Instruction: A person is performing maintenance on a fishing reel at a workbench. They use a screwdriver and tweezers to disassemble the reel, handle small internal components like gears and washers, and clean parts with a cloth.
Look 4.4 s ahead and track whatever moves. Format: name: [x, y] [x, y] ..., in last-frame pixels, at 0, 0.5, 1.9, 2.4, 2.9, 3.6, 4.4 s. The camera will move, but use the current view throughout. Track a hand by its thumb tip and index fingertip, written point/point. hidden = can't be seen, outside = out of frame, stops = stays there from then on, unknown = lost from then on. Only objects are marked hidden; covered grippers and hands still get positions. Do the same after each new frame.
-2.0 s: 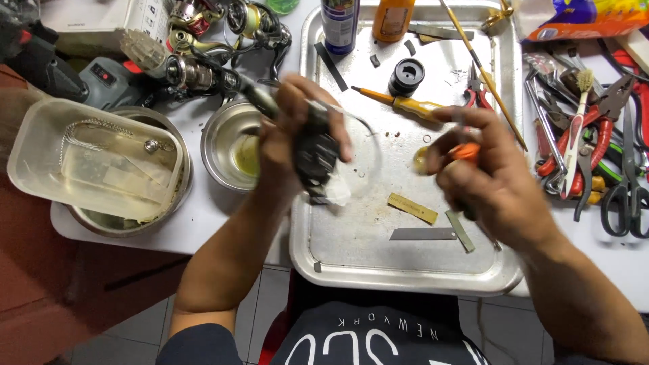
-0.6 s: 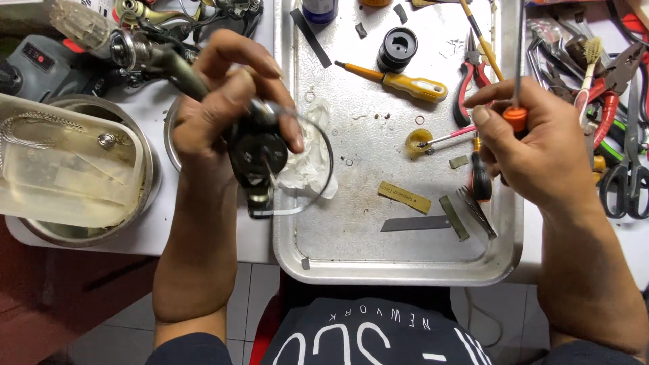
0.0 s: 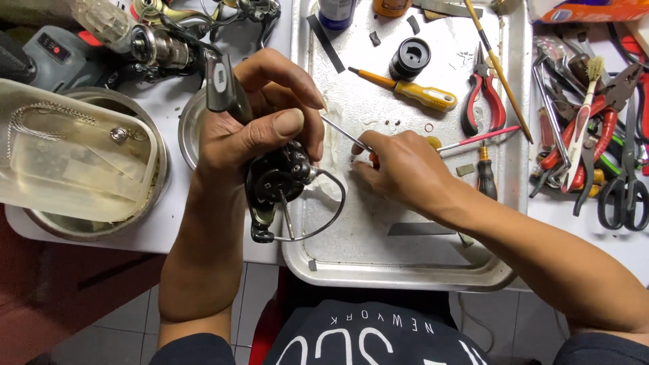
black spinning fishing reel: [272, 167] [302, 187] [361, 182] [347, 178] [349, 177] [353, 175] [345, 172]
long grey and orange screwdriver: [373, 156] [409, 146] [445, 152] [430, 161] [433, 160] [446, 161] [420, 166]
left hand: [297, 119]/[314, 100] [343, 170]/[344, 165] [400, 148]/[401, 169] [379, 132]/[373, 155] [383, 134]/[376, 157] [387, 134]/[377, 156] [377, 121]/[374, 139]
right hand: [356, 169]/[361, 151] [377, 147]/[381, 144] [432, 158]/[415, 141] [438, 185]/[422, 148] [441, 178]/[424, 145] [442, 163]/[428, 140] [416, 179]/[402, 155]

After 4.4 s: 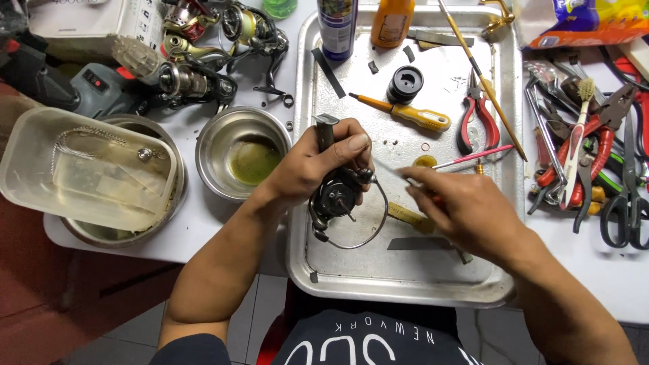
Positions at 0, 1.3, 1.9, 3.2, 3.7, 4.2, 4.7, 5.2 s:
black spinning fishing reel: [337, 187] [336, 147] [347, 144] [368, 191] [366, 194] [357, 190] [359, 194] [347, 173]
long grey and orange screwdriver: [410, 182] [386, 201] [405, 216] stops
left hand: [364, 141]/[363, 158] [332, 111]/[341, 113] [329, 109]/[339, 113] [378, 143]/[383, 153] [378, 145]/[381, 156] [373, 144]/[370, 157] [374, 143]/[377, 161] [347, 131]/[353, 134]
right hand: [409, 195]/[396, 173] [395, 210]/[382, 188] [398, 192]/[392, 166] [386, 253]/[398, 168] [384, 253]/[390, 175] [404, 224]/[385, 166] [402, 247]/[384, 175] [415, 234]/[436, 214]

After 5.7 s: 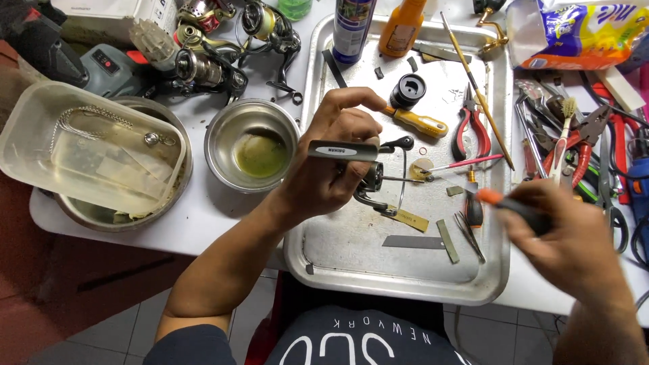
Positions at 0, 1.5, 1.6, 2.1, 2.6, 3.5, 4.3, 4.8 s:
long grey and orange screwdriver: [489, 197] [492, 216] [491, 216] [487, 216] [487, 206] [490, 203] [489, 188] [489, 189]
left hand: [362, 162]/[378, 139] [376, 159]/[378, 156] [378, 157]/[378, 158] [371, 145]/[379, 145] [368, 140]/[377, 140] [367, 135]/[372, 136] [364, 132]/[366, 138] [364, 135]/[368, 133]
right hand: [501, 221]/[510, 201] [498, 233]/[507, 214] [494, 234]/[501, 215] [505, 217]/[509, 221] [614, 200]/[535, 165] [580, 246]/[564, 164] [533, 214]/[579, 167] [581, 205]/[567, 153]

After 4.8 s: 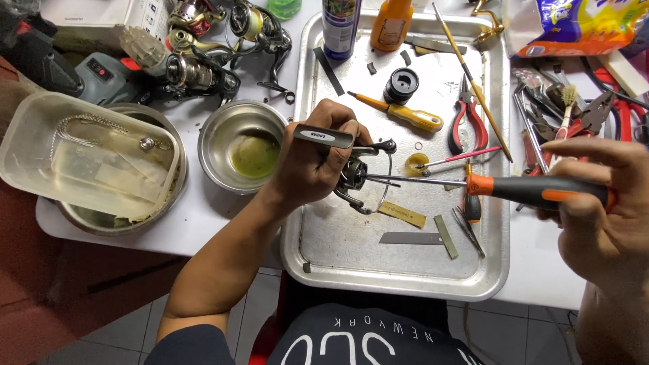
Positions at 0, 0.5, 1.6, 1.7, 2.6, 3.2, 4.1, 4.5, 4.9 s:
black spinning fishing reel: [351, 169] [353, 172] [362, 180] [360, 177] [345, 171] [348, 189] [363, 188] stops
long grey and orange screwdriver: [481, 185] [552, 180] [403, 207] [406, 204] [469, 182] [413, 191] [403, 220] [404, 212] [397, 215]
left hand: [350, 134]/[354, 132] [359, 133]/[362, 132] [372, 150]/[371, 143] [370, 144]/[369, 138] [344, 121]/[349, 126] [362, 143]/[372, 144] [373, 156]/[381, 154] stops
right hand: [573, 198]/[561, 145] outside/[625, 164] [394, 191]/[388, 188] [398, 191]/[393, 189] [434, 185]/[442, 176] [406, 204]/[410, 187] [394, 204]/[389, 191] [385, 203]/[387, 187] [390, 200]/[386, 187]

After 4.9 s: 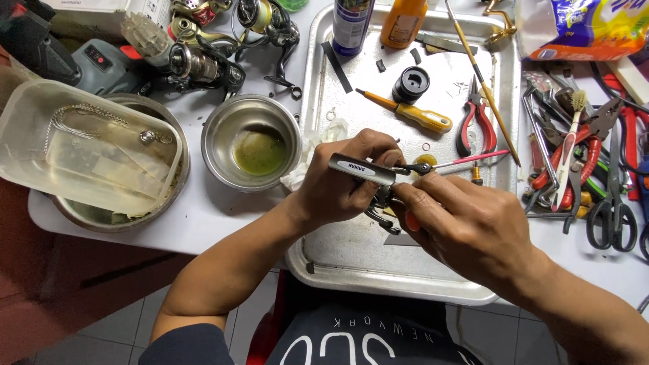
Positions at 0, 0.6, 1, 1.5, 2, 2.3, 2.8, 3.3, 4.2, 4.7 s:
black spinning fishing reel: [377, 191] [378, 192] [377, 190] [373, 178] [351, 159] [354, 167] [366, 190] [372, 203] [373, 222] [372, 229]
long grey and orange screwdriver: [416, 220] [418, 219] [421, 221] [450, 213] [447, 181] [391, 207] [380, 241] stops
small black screwdriver with gold collar: [477, 176] [477, 176] [477, 176] [477, 176] [477, 176] [477, 176] [485, 191] [499, 212] [460, 211] [465, 219]
left hand: [389, 159]/[394, 154] [390, 161]/[394, 155] [387, 159]/[391, 153] [383, 143]/[385, 140] [348, 103]/[351, 110] [353, 104]/[353, 116] [382, 141]/[383, 145] [397, 165]/[402, 172] [408, 193]/[410, 205] [409, 203]/[408, 219]
right hand: [403, 202]/[399, 189] [403, 202]/[403, 190] [407, 200]/[406, 191] [396, 224]/[410, 171] [500, 144]/[494, 132] [442, 212]/[435, 195] [468, 196]/[483, 184] [489, 224]/[499, 194] [454, 218]/[438, 197] [448, 236]/[425, 207]

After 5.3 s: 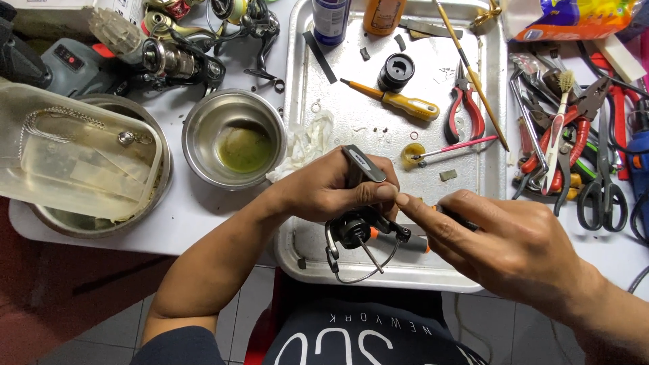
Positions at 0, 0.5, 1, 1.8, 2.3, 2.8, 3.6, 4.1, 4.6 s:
black spinning fishing reel: [355, 221] [363, 203] [362, 196] [360, 193] [361, 190] [363, 186] [363, 180] stops
small black screwdriver with gold collar: [448, 215] [436, 221] hidden hidden [407, 204] [403, 197] [415, 193] [411, 189] [409, 189]
left hand: [391, 193]/[393, 210] [385, 166]/[392, 180] [383, 157]/[381, 171] [381, 149]/[381, 165] [376, 157]/[386, 153] [371, 152]/[385, 146] [367, 150]/[381, 140] stops
right hand: [433, 227]/[404, 202] [443, 235]/[408, 217] [418, 231]/[385, 205] [404, 224]/[377, 197] [402, 215]/[424, 209] [407, 210]/[411, 196] [407, 217]/[413, 174] [428, 199]/[416, 181] [407, 202]/[409, 185]

